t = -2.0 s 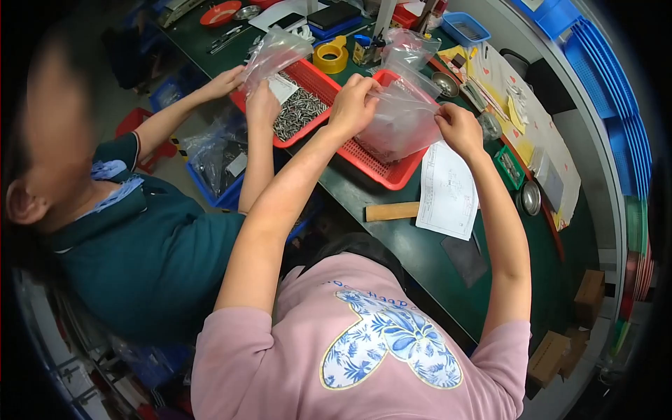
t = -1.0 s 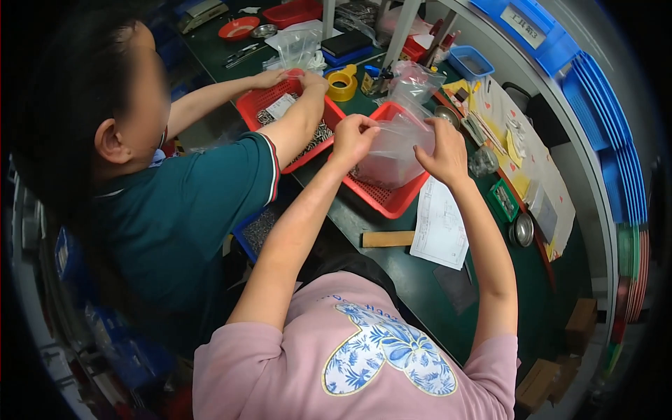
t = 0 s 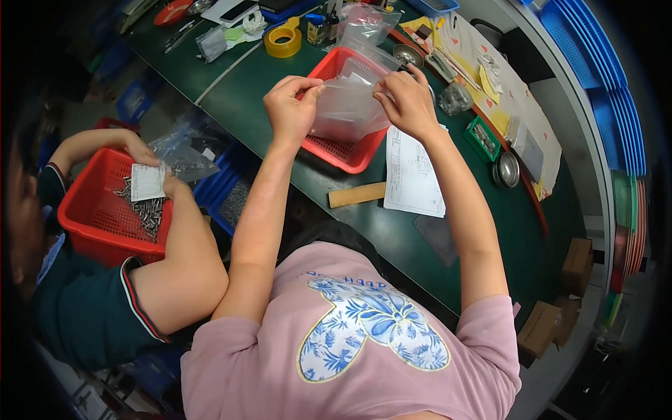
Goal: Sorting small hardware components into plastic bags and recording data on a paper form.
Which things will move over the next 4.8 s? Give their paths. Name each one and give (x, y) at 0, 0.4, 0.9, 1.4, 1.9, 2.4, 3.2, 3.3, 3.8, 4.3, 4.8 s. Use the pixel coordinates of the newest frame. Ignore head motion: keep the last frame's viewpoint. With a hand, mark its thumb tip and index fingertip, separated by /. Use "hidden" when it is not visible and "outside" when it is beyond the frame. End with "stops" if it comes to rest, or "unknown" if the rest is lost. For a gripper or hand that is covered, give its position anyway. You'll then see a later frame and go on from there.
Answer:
clear zip bag with paper slips and metal parts: (363, 69) (363, 69) (363, 69) (365, 98) (329, 132) (340, 146) stops
printed white paper sheets: (413, 176) (413, 176) (413, 176) (414, 178) (414, 196) (435, 214) (416, 234) (416, 233) (403, 234) (409, 254) (410, 264)
left hand: (320, 86)/(318, 82) (294, 78)/(291, 74) (260, 116)/(244, 109) (384, 62)/(392, 58) (313, 131)/(311, 125) (410, 230)/(396, 199) (416, 240)/(418, 218) (414, 239)/(416, 219) (396, 224)/(396, 212) (403, 239)/(401, 231) (435, 234)/(421, 232)
right hand: (379, 96)/(384, 91) (404, 109)/(409, 104) (396, 176)/(402, 175) (401, 216)/(398, 226) (414, 240)/(410, 240) (424, 264)/(426, 255) (428, 263)/(429, 252) (431, 262)/(434, 253) (423, 257)/(423, 247) (440, 250)/(482, 222) (454, 227)/(454, 220)

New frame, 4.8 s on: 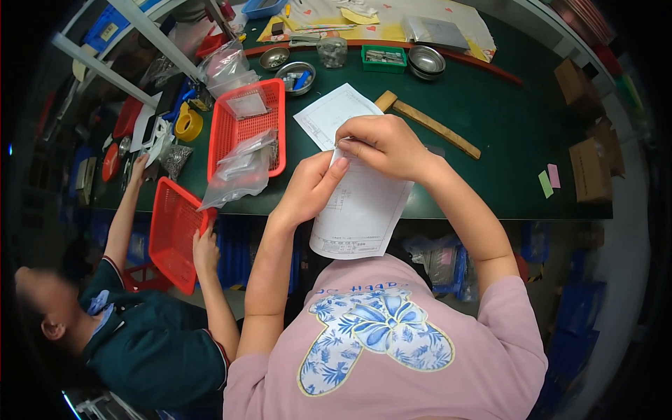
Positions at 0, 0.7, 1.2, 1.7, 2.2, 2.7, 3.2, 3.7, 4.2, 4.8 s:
printed white paper sheets: (359, 205) (375, 130) (361, 157) (357, 171) (363, 181) (356, 192) (309, 200) (312, 171) (301, 176) (308, 179)
left hand: (347, 163)/(345, 172) (321, 149)/(314, 131) (338, 145)/(339, 141) (323, 145)/(318, 136) (327, 173)/(316, 171) (329, 186)/(322, 185) (267, 161)/(268, 166) (272, 184)/(262, 173) (288, 188)/(270, 177) (290, 197)/(286, 176)
right hand: (350, 143)/(347, 138) (420, 63)/(413, 68) (369, 127)/(369, 94) (352, 161)/(336, 149) (350, 146)/(349, 153) (340, 171)/(353, 170) (361, 167)/(359, 176) (342, 168)/(342, 169) (336, 188)/(320, 151) (338, 171)/(338, 154)

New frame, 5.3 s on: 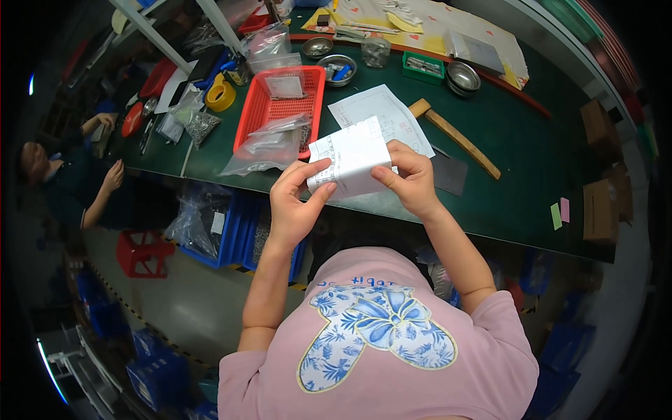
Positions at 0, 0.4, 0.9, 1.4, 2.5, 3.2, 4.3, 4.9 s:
printed white paper sheets: (350, 160) (353, 190) (365, 226) (330, 190) (212, 96) (225, 114) (215, 143) (219, 135)
small white form card: hidden hidden hidden (159, 116) hidden hidden (211, 183) (239, 141)
left hand: (332, 187)/(330, 164) (330, 194)/(327, 186) (357, 209)/(351, 223) (296, 199)/(304, 212) (197, 115)/(199, 119) (187, 168)/(200, 158) (219, 160)/(228, 174) (222, 124)/(228, 121)
right hand: (374, 172)/(372, 166) (366, 167)/(372, 160) (357, 193)/(362, 186) (317, 163)/(328, 174) (213, 89)/(204, 86) (231, 106)/(232, 106) (210, 138)/(215, 137) (208, 121)/(214, 121)

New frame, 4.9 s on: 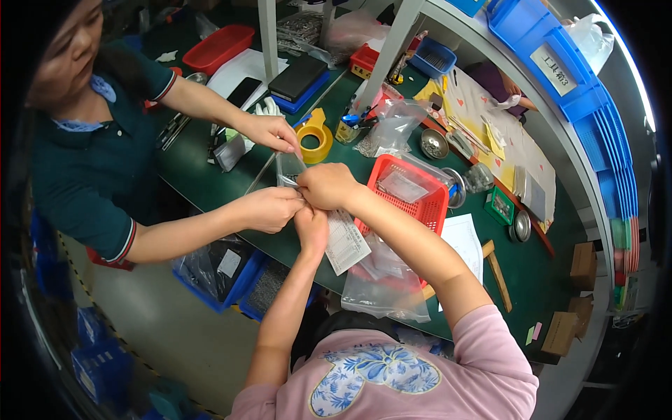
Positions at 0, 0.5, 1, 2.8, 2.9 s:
small white form card: (344, 241) (322, 263) (334, 242) (452, 321) (452, 321)
black pen: hidden hidden (385, 102) (462, 338) (459, 338)
left hand: (316, 196)/(320, 193) (314, 244)/(321, 245) (304, 248)/(304, 239) (430, 327)/(437, 318) (431, 328)/(437, 318)
right hand: (306, 190)/(310, 191) (357, 107)/(358, 106) (420, 113)/(415, 103) (449, 326)/(453, 326) (446, 326)/(451, 325)

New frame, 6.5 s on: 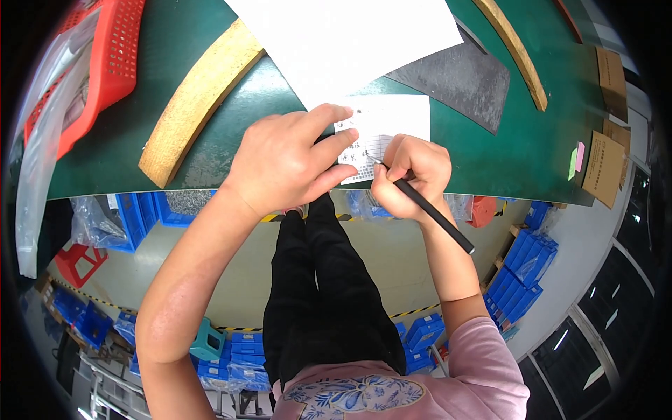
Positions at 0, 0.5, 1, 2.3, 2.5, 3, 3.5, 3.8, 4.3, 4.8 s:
black pen: hidden hidden (425, 207) (436, 205) (436, 198) (435, 200) (435, 201) (446, 195) (443, 197) (442, 200)

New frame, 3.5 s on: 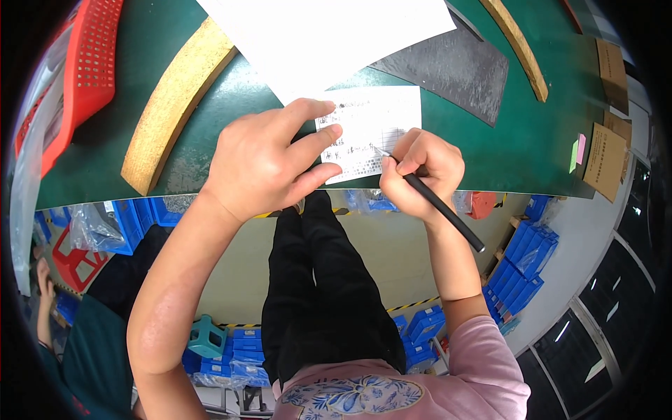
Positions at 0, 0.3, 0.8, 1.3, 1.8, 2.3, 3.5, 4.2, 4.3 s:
right hand: (388, 160)/(414, 170) (395, 157)/(421, 166) (391, 159)/(418, 167) (392, 159)/(419, 169) (393, 158)/(420, 170) (399, 159)/(425, 171) stops

